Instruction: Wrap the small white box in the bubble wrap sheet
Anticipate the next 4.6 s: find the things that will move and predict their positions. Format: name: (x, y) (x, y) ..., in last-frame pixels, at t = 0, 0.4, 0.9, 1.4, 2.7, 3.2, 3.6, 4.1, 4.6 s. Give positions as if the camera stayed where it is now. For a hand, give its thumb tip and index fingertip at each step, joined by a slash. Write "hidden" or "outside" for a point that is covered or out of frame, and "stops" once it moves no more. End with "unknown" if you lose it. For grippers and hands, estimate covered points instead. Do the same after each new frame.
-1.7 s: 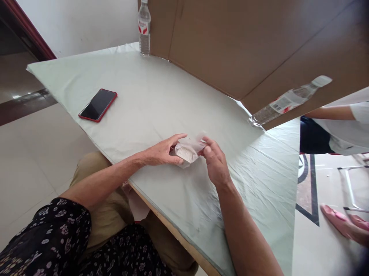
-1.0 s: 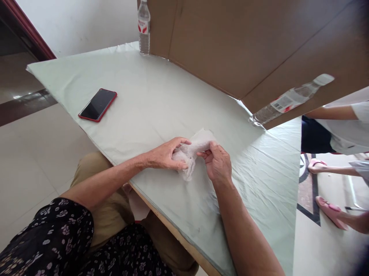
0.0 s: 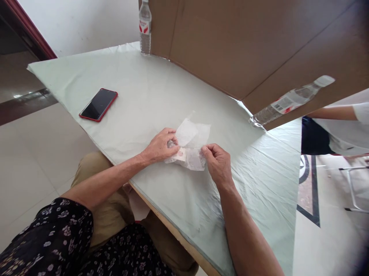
small white box with red logo: (180, 154) (187, 149) (187, 149) (187, 149) (187, 149) (225, 144) (226, 143) (188, 155) (188, 156)
bubble wrap sheet: (190, 145) (191, 140) (188, 139) (186, 151) (181, 149) (182, 150) (188, 157) (185, 154) (185, 157)
left hand: (179, 148)/(177, 146) (161, 134)/(162, 133) (178, 147)/(184, 130) (177, 155)/(178, 151) (175, 169)/(177, 136) (176, 160)/(179, 131) (178, 170)/(184, 141) stops
right hand: (202, 147)/(201, 153) (213, 145)/(215, 144) (204, 151)/(202, 143) (194, 163)/(194, 169) (184, 166)/(192, 144) (222, 146)/(232, 138) (224, 146)/(231, 139) (190, 162)/(189, 149) (192, 166)/(193, 153)

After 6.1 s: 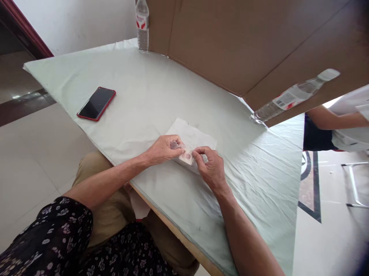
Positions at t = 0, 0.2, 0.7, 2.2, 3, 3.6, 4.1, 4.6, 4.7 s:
bubble wrap sheet: (190, 144) (189, 145) (188, 143) (190, 142) (196, 145) (197, 151) (192, 145) stops
left hand: (184, 151)/(180, 150) (184, 151)/(181, 150) (176, 145)/(173, 140) (170, 147)/(165, 146) (184, 158)/(187, 157) (187, 162)/(189, 159) (187, 162)/(191, 156) (190, 160)/(187, 160) (188, 160)/(187, 161)
right hand: (195, 152)/(194, 155) (198, 151)/(198, 151) (183, 160)/(182, 154) (183, 159)/(180, 155) (193, 161)/(189, 156) (203, 158)/(213, 146) (193, 156)/(201, 141) (201, 163)/(196, 143) (205, 156)/(204, 142)

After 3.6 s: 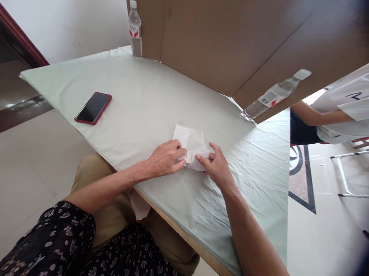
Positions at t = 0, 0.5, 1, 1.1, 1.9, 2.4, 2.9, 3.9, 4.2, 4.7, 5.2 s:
small white box with red logo: (187, 157) hidden hidden hidden hidden hidden (181, 155) (183, 157) (183, 156) (182, 163) (178, 156)
bubble wrap sheet: (191, 148) (186, 142) (186, 143) (186, 144) (187, 141) (184, 158) (184, 154) (185, 154) (184, 152) (182, 158) (178, 156)
left hand: (183, 159)/(185, 156) (182, 159)/(186, 153) (185, 157)/(183, 157) (183, 157)/(182, 158) (184, 156)/(188, 153) (184, 160)/(183, 148) (179, 162)/(187, 149) (181, 164)/(188, 153) (182, 159)/(186, 152) (181, 158)/(188, 147) (181, 149)/(183, 148)
right hand: (197, 155)/(207, 143) (188, 152)/(195, 138) (195, 158)/(190, 141) (199, 152)/(198, 139) (185, 139)/(185, 142) (188, 162)/(182, 154) (189, 156)/(186, 149) (193, 153)/(190, 148) (184, 162)/(193, 141) (191, 145)/(191, 138) (186, 149)/(184, 144)

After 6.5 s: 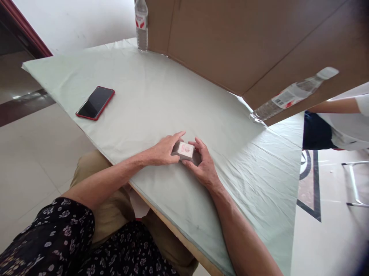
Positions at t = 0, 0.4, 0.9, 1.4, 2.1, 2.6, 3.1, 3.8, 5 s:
bubble wrap sheet: (185, 151) (184, 150) (182, 150) (185, 145) (183, 146) (190, 143) (191, 143) (194, 145) (185, 148)
left hand: (179, 158)/(186, 132) (178, 156)/(184, 131) (177, 156)/(186, 133) (178, 156)/(189, 127) (179, 145)/(183, 137) (183, 149)/(177, 141) (163, 135)/(166, 131) (179, 141)/(179, 143) (168, 160)/(176, 143)
right hand: (182, 161)/(195, 137) (184, 158)/(192, 139) (190, 151)/(187, 147) (198, 131)/(194, 131) (208, 118)/(207, 123) (200, 140)/(200, 146) (212, 142)/(212, 141) (189, 175)/(184, 176) (207, 150)/(210, 133)

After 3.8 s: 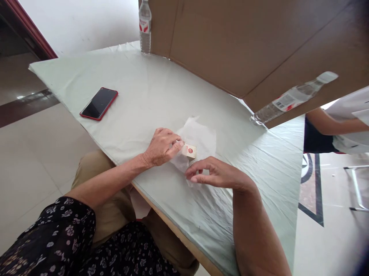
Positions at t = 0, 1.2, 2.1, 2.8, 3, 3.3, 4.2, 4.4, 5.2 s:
bubble wrap sheet: (196, 146) (187, 149) (184, 151) stops
left hand: (181, 142)/(181, 144) (170, 161)/(178, 144) stops
right hand: (191, 175)/(186, 176) (208, 151)/(212, 135) (203, 155)/(204, 140) (189, 151)/(186, 137) (188, 154)/(185, 137) (190, 153)/(189, 140) (188, 154)/(187, 140) (188, 153)/(187, 140) (193, 153)/(193, 141)

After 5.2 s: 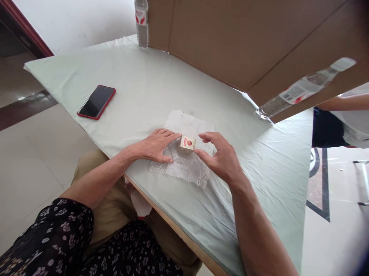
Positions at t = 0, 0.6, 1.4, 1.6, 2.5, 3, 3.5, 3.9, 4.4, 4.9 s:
small white box with red logo: (187, 144) (187, 144) (186, 150) (185, 153) hidden hidden hidden hidden (187, 155) (188, 156)
bubble wrap sheet: (184, 149) (191, 137) (192, 137) (191, 139) (185, 139) (185, 138) (192, 138) (196, 138) (197, 147) (197, 148)
left hand: (172, 160)/(183, 137) (184, 165)/(188, 144) (184, 146)/(183, 146) (181, 149)/(181, 149) (165, 144)/(167, 138) (167, 147)/(160, 144) (174, 146)/(170, 141) (179, 149)/(184, 147) (180, 153)/(184, 154) (181, 154)/(183, 155)
right hand: (194, 151)/(195, 138) (197, 159)/(191, 161) (193, 144)/(193, 147) (191, 147)/(192, 150) (181, 156)/(177, 151) (181, 156)/(176, 151) (181, 157)/(177, 151) (189, 160)/(183, 161) (215, 161)/(215, 157) (199, 153)/(211, 140)

